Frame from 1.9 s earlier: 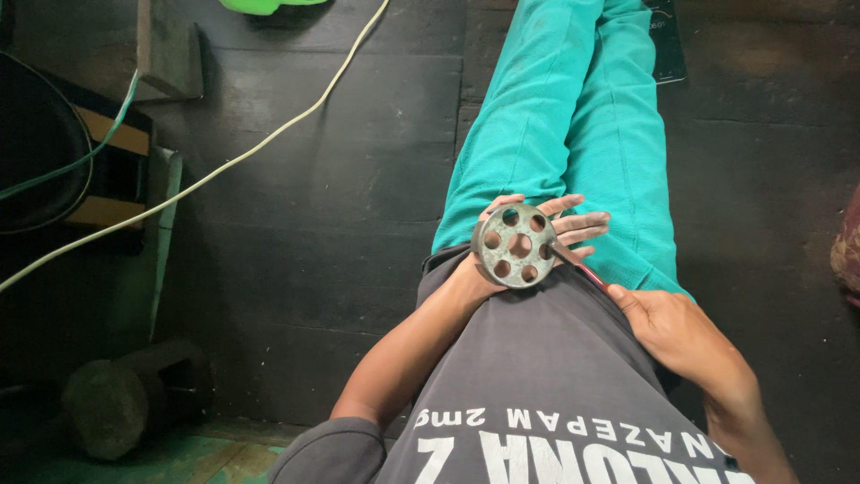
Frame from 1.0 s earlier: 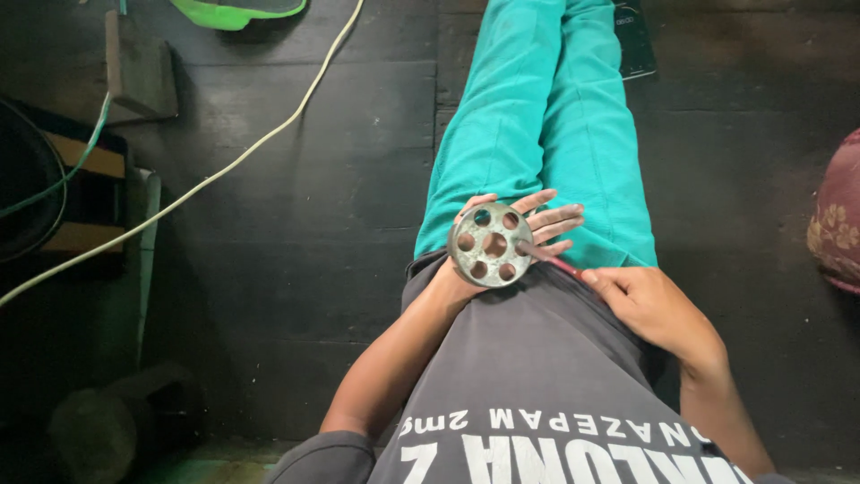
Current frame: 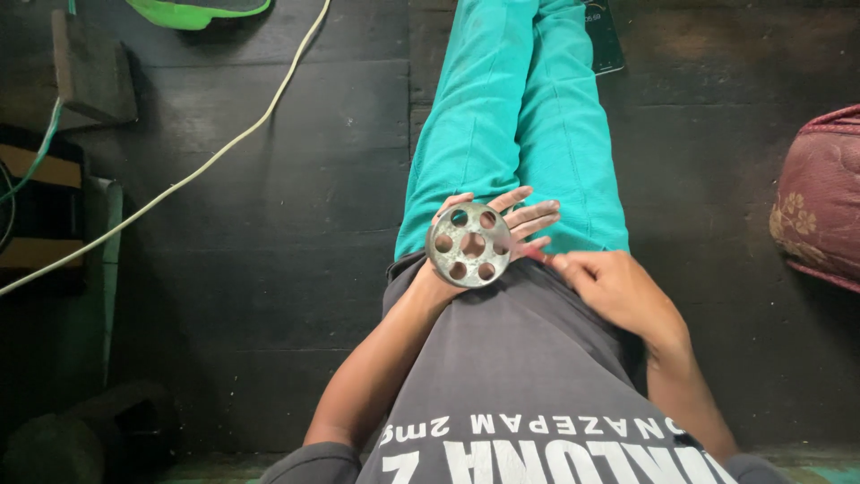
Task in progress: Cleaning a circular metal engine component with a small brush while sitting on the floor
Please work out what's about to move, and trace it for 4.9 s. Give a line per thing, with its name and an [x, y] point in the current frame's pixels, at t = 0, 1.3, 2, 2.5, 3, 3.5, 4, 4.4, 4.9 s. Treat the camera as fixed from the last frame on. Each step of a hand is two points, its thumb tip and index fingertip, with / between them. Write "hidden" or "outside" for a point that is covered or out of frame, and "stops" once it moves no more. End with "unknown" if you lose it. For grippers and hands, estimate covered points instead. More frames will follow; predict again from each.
round metal engine part with holes: [470, 245] [469, 244] [468, 243] [466, 242] [466, 241] [469, 240] [481, 229] [485, 224] [487, 222]
red toothbrush: [535, 254] [526, 259] [527, 249] [525, 242] [533, 236] [540, 240] [474, 285] [349, 403] [337, 365]
left hand: [468, 193]/[532, 185] [464, 190]/[534, 176] [465, 191]/[532, 177] [466, 190]/[527, 177] [464, 194]/[521, 180] [467, 191]/[526, 181] [487, 183]/[543, 181] [491, 179]/[556, 170] [494, 173]/[558, 169]
right hand: [562, 266]/[570, 288] [560, 274]/[560, 295] [559, 263]/[571, 292] [556, 257]/[570, 287] [565, 253]/[578, 287] [574, 258]/[590, 293] [492, 307]/[485, 305] [386, 401]/[409, 401] [380, 364]/[406, 370]

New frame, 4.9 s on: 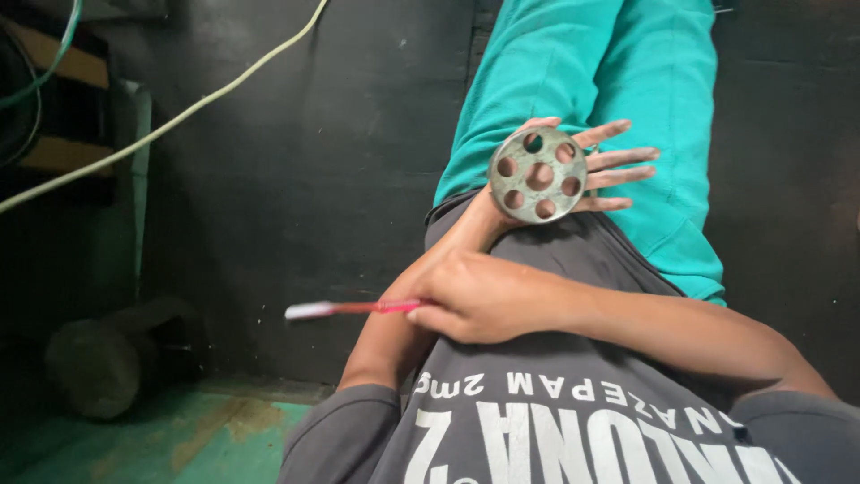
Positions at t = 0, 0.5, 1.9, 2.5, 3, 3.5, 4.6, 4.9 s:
round metal engine part with holes: [539, 175] [537, 175] [532, 178] [526, 189] [525, 185] [520, 187] stops
red toothbrush: [367, 308] [363, 310] [347, 309] [581, 189] [584, 183] [578, 184] [580, 192] [582, 203]
left hand: [558, 117]/[632, 120] [561, 116]/[633, 119] [553, 119]/[626, 119] [539, 132]/[612, 128] [532, 130]/[607, 121] [519, 126]/[599, 116] [517, 131]/[596, 124] [516, 131]/[593, 122]
right hand: [413, 312]/[439, 322] [409, 324]/[432, 340] [394, 337]/[399, 367] [609, 215]/[607, 227] [611, 215]/[616, 240] [607, 211]/[606, 241] [613, 223]/[602, 243] [620, 233]/[615, 261]

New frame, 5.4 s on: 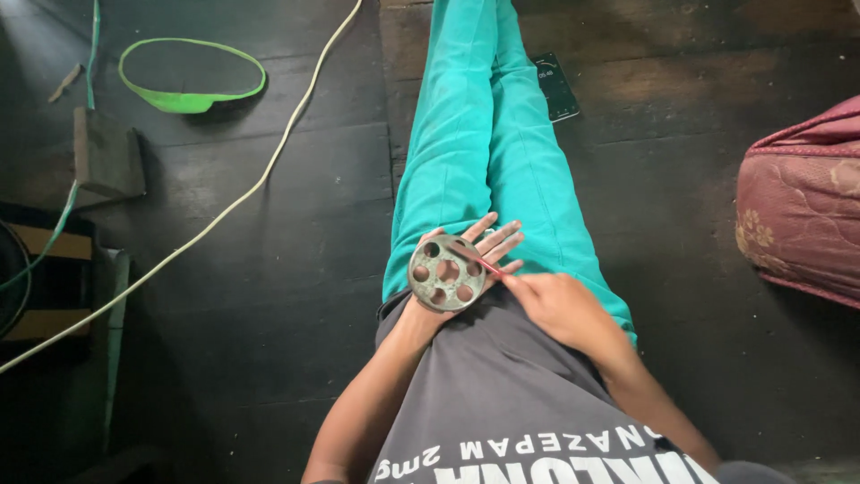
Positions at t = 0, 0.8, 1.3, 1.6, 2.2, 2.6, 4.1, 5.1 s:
red toothbrush: [488, 265] [492, 269] [482, 268] [492, 274] [497, 285] [509, 281] [517, 282] [495, 269]
right hand: [511, 280]/[516, 306] [514, 283]/[531, 312] [506, 282]/[524, 312] [516, 288]/[536, 318] [526, 297]/[535, 321] [534, 295]/[553, 322] [532, 290]/[567, 317] [518, 285]/[539, 318]

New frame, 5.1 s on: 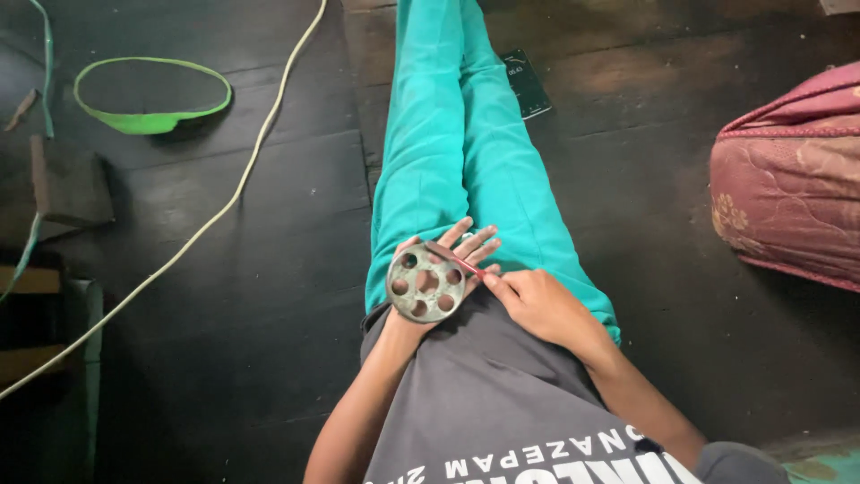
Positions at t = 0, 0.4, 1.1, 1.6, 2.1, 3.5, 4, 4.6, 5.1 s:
red toothbrush: [468, 268] [466, 265] [476, 283] [485, 280] [482, 272] [518, 269] [481, 287] stops
left hand: [414, 236]/[470, 215] [413, 237]/[468, 216] [406, 239]/[460, 219] [405, 239]/[453, 221] [404, 239]/[450, 222] [411, 243]/[444, 240] [419, 240]/[465, 231] stops
right hand: [491, 282]/[515, 313] [488, 279]/[511, 310] [507, 296]/[519, 325] [513, 295]/[526, 314] [507, 286]/[527, 316] [543, 288]/[548, 298] [510, 300]/[517, 316] [506, 305]/[517, 322] [512, 304]/[511, 311]

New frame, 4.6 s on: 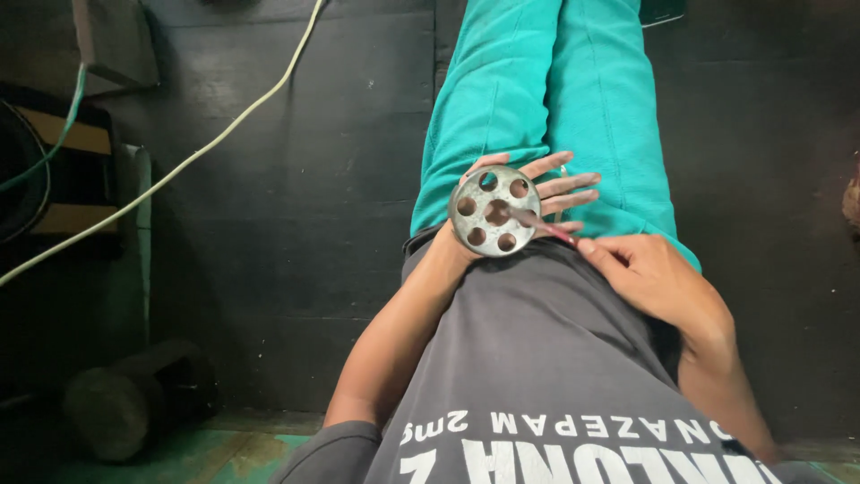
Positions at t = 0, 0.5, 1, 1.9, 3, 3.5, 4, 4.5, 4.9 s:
red toothbrush: [554, 231] [561, 225] [583, 250] [557, 238] [581, 222] [563, 219] [591, 225] [569, 237] [587, 219]
left hand: [510, 158]/[571, 151] [503, 157]/[568, 146] [502, 155]/[569, 145] [496, 159]/[563, 145] [505, 167]/[574, 164] [511, 166]/[578, 166] [514, 167]/[584, 167] [507, 159]/[578, 156] [502, 160]/[570, 153]
right hand: [591, 248]/[597, 270] [601, 247]/[596, 255] [628, 262]/[626, 265] [596, 251]/[592, 256] [622, 227]/[623, 221] [607, 224]/[607, 217] [634, 231]/[625, 230] [601, 247]/[592, 246] [618, 233]/[613, 240]

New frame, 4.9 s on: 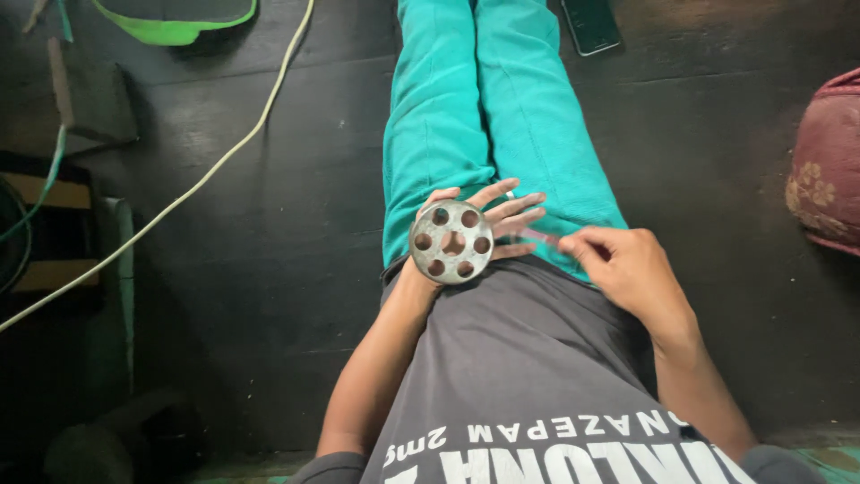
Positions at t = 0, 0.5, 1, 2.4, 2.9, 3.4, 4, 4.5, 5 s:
red toothbrush: [542, 237] [534, 246] [542, 239] [481, 236] [473, 228] [493, 246] [498, 245] [528, 237] [518, 253]
right hand: [570, 248]/[568, 254] [571, 254]/[570, 252] [574, 252]/[570, 252] [516, 248]/[519, 262] [505, 239]/[514, 249] [526, 261]/[531, 271] [532, 252]/[537, 262] [556, 251]/[555, 259] [554, 262]/[554, 269]

